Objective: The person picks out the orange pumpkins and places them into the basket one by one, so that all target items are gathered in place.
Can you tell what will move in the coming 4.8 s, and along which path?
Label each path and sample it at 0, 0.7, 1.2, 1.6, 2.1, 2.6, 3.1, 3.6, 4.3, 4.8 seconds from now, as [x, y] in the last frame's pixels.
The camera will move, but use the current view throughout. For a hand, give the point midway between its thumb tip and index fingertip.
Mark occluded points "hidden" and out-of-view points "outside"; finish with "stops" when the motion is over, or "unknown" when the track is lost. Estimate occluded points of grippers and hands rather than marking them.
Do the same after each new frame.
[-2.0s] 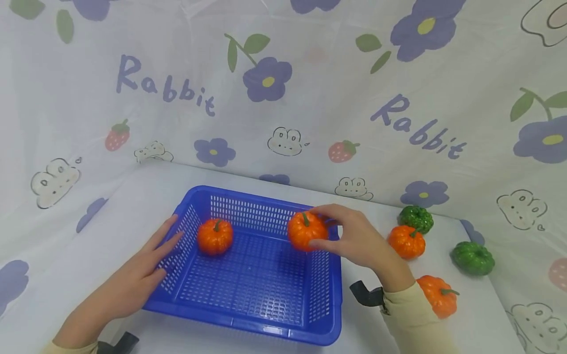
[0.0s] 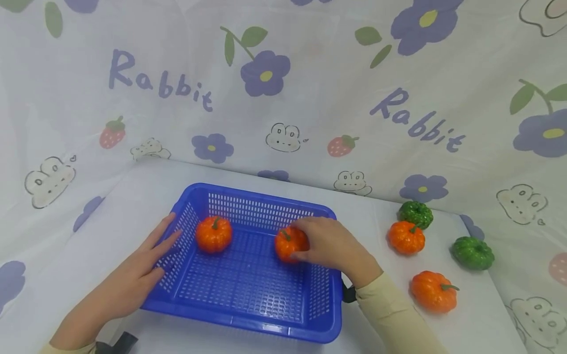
right hand: [295, 237] [299, 227] [315, 218] [324, 218] [340, 220] [354, 222] [362, 222] [371, 224] [385, 229] [401, 229]

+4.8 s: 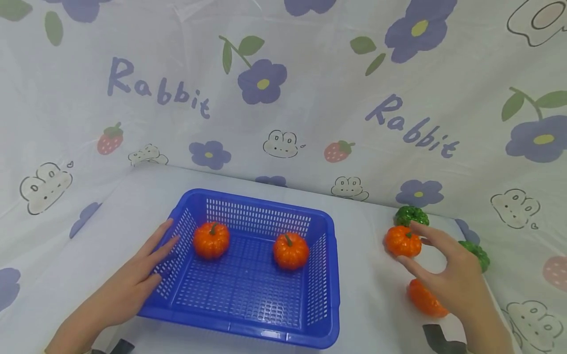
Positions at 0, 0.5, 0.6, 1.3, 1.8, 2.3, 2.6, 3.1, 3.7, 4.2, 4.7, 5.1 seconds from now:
large orange pumpkin: [426, 298] [426, 298] [426, 298] [426, 298] [426, 298] [426, 298] [426, 298] [426, 298] [426, 298] [429, 294] [429, 291] [430, 285]
right hand: [397, 234] [408, 236] [411, 236] [421, 238] [427, 242] [435, 245] [435, 249] [431, 260] [423, 272] [423, 275] [422, 276] [424, 271]

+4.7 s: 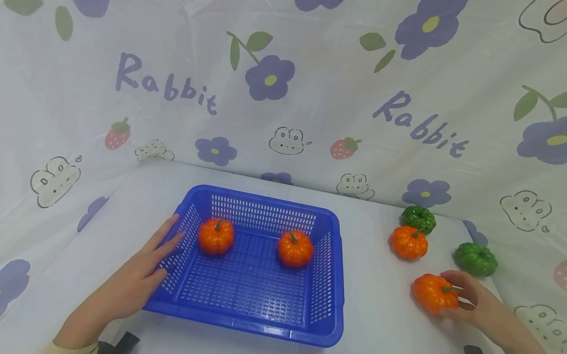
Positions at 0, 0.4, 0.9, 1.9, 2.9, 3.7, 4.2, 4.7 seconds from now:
large orange pumpkin: [436, 294] [437, 288] [442, 279] [430, 254] [416, 243] [395, 239] [381, 234] [365, 232]
right hand: [427, 277] [429, 272] [434, 263] [423, 244] [414, 234] [393, 230] [382, 226] [367, 224]

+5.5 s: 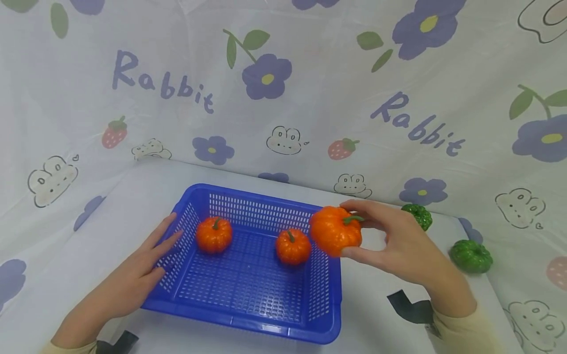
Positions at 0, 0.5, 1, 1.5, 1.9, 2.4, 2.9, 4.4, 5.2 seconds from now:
large orange pumpkin: [336, 231] [322, 229] [306, 229] [292, 228] [286, 229] [278, 230] [264, 230] [221, 241] [211, 250]
right hand: [340, 223] [328, 221] [313, 222] [300, 221] [294, 222] [287, 222] [273, 223] [234, 234] [223, 241]

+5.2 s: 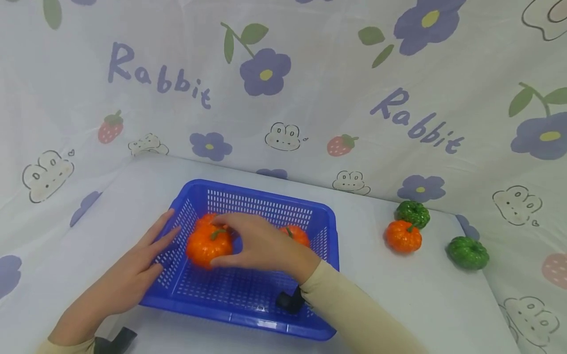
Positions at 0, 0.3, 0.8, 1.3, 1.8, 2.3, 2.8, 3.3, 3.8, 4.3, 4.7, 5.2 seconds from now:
large orange pumpkin: [210, 247] [207, 256] [202, 267] [200, 273] [197, 275] stops
right hand: [222, 238] [219, 245] [213, 254] [214, 259] [215, 258] [217, 243] [229, 228] [243, 218] [259, 213] [273, 205] [286, 203] [301, 201]

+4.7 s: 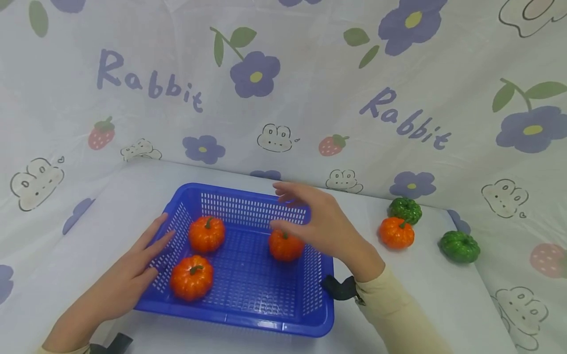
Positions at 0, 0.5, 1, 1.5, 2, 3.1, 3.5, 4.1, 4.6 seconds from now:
right hand: [279, 203] [293, 201] [306, 200] [318, 200] [331, 198] [353, 198] [361, 199] [373, 202] [385, 207]

